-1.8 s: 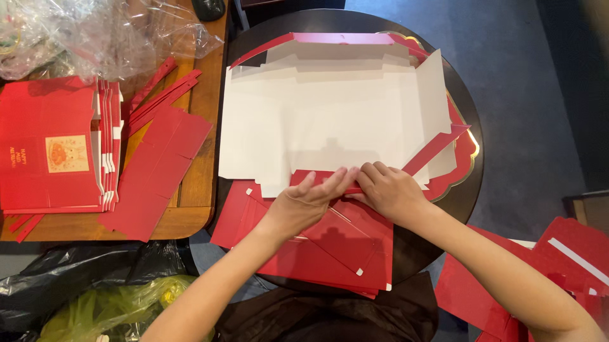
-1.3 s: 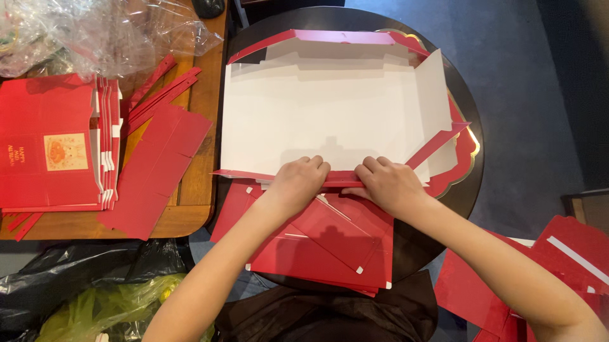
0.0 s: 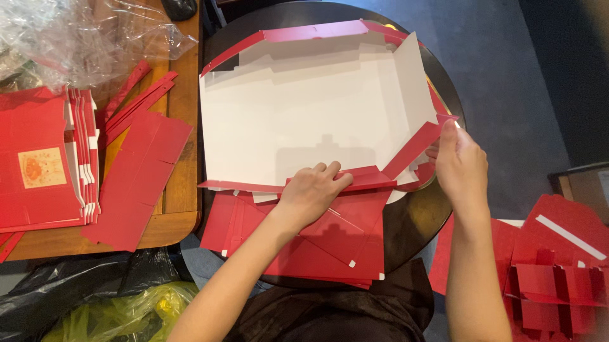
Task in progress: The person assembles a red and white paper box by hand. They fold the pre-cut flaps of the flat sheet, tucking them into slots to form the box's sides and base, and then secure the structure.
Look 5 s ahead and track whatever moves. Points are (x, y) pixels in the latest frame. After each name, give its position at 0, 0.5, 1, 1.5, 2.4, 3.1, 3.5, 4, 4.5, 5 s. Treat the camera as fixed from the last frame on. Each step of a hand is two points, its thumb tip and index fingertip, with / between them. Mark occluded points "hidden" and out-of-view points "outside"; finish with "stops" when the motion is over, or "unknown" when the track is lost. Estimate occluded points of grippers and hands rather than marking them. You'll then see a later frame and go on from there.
left hand: (330, 188)/(340, 178) (332, 186)/(337, 178) (333, 180)/(340, 171) (320, 179)/(294, 169) (230, 191)/(232, 189) (284, 159)/(279, 138) (314, 186)/(316, 169) (338, 186)/(325, 180) (386, 168)/(375, 164) (382, 167)/(371, 163)
right hand: (443, 123)/(432, 134) (428, 127)/(432, 123) (352, 193)/(357, 171) (344, 164)/(371, 167) (334, 188)/(359, 177) (333, 189)/(360, 176) (330, 186)/(358, 174) (403, 176)/(425, 168) (407, 175)/(420, 155) (401, 171)/(403, 158)

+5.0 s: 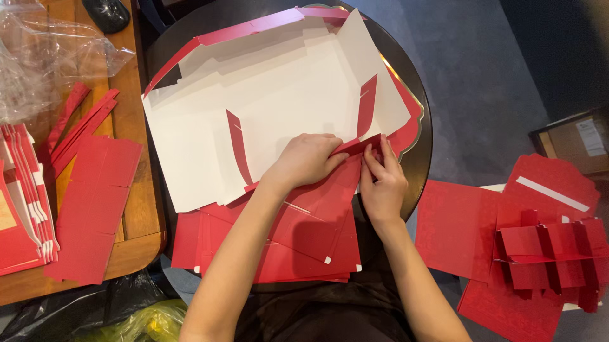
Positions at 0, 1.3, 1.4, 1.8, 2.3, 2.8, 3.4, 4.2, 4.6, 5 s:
red and white paper box: (276, 109) (281, 113) (283, 111) (312, 185) (298, 178) (282, 184) (282, 174) (274, 177) (272, 178) (280, 174)
left hand: (345, 157)/(334, 154) (340, 166)/(339, 156) (322, 177)/(328, 163) (297, 278)/(302, 269) (165, 158)/(180, 137) (351, 330)/(342, 275) (304, 307)/(323, 282) (387, 318)/(342, 261) (294, 320)/(282, 277) (251, 311)/(256, 270)
right hand: (366, 158)/(365, 144) (395, 156)/(400, 149) (414, 159)/(422, 152) (458, 121)/(459, 112) (377, 180)/(419, 129) (365, 166)/(362, 135) (377, 206)/(344, 205) (366, 188)/(339, 187) (354, 221)/(336, 203) (394, 185)/(375, 162)

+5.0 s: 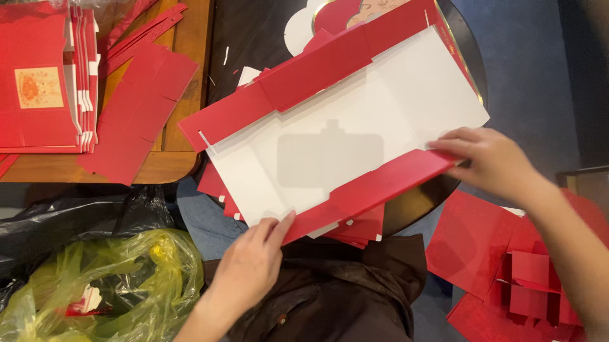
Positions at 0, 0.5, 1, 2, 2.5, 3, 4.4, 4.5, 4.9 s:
red and white paper box: (333, 128) (341, 127) (341, 126) (345, 126) (343, 129) (344, 131) (348, 136) stops
left hand: (275, 251)/(289, 213) (254, 191)/(267, 173) (324, 211)/(337, 193) (348, 206)/(349, 192) (352, 202)/(346, 202) (350, 200)/(345, 202) (341, 215)/(316, 202) (329, 215)/(312, 208) (320, 211)/(317, 210)
right hand: (440, 169)/(427, 142) (471, 169)/(420, 154) (470, 190)/(406, 171) (377, 214)/(377, 184) (384, 226)/(373, 194) (387, 219)/(375, 192) (379, 215)/(385, 194) (380, 216)/(390, 195) (375, 216)/(386, 200)

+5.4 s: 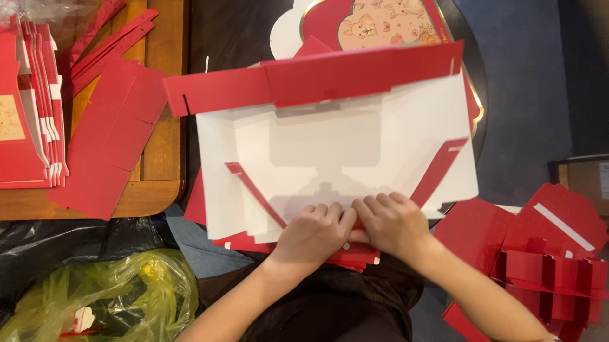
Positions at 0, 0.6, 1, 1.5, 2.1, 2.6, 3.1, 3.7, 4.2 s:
red and white paper box: (335, 147) (341, 157) (346, 177) (349, 187) (349, 177) (350, 185) stops
left hand: (342, 227)/(336, 221) (341, 240)/(351, 226) (293, 222)/(286, 219) (274, 177)/(262, 112) (269, 143)/(258, 105) (261, 150)/(268, 118) (272, 142)/(279, 118) (274, 150)/(278, 120) (303, 274)/(301, 240)
right hand: (341, 230)/(362, 206) (350, 85)/(343, 40) (404, 105)/(382, 50) (381, 104)/(384, 52) (355, 42)/(364, 30) (329, 116)/(336, 106) (332, 96)/(344, 99) (348, 113)/(325, 101) (396, 139)/(404, 68)

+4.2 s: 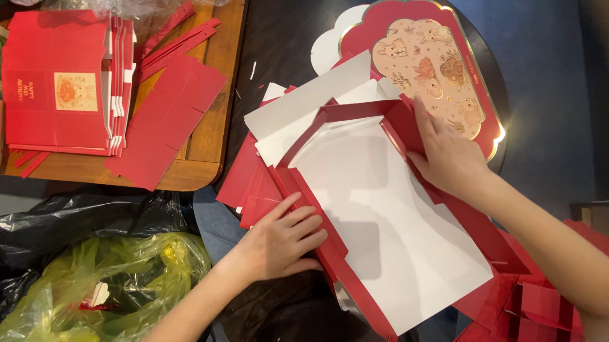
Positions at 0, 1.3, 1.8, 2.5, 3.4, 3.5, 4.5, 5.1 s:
red and white paper box: (366, 190) (362, 149) (368, 148) (372, 150) (368, 146) (367, 145) (373, 150) (374, 144)
left hand: (317, 269)/(318, 236) (273, 183)/(291, 174) (265, 209)/(293, 194) (334, 185)/(317, 185) (335, 187)/(332, 185) (337, 187)/(335, 186) (321, 148)/(281, 109) (311, 138)/(297, 105)
right hand: (412, 157)/(424, 95) (449, 169)/(429, 154) (474, 213)/(430, 192) (435, 190)/(437, 185) (401, 188)/(408, 183) (399, 188)/(404, 183) (446, 160)/(461, 130) (438, 150)/(465, 112)

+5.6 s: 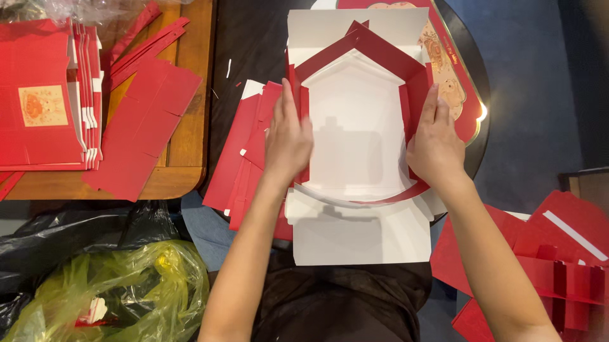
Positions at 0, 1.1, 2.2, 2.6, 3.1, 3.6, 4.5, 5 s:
red and white paper box: (356, 131) (353, 129) (359, 124) (362, 119) (361, 123) (357, 122) (353, 122) (350, 133)
left hand: (303, 119)/(281, 84) (261, 161)/(261, 134) (291, 219)/(295, 198) (285, 206)/(298, 185) (286, 207)/(304, 197) (289, 193)/(299, 181) (288, 192)/(300, 187) (289, 212)/(300, 207)
right hand: (418, 141)/(441, 87) (464, 152)/(470, 123) (431, 204)/(426, 201) (431, 201)/(427, 196) (428, 199)/(423, 191) (430, 202)/(424, 193) (436, 211)/(428, 194) (445, 226)/(429, 207)

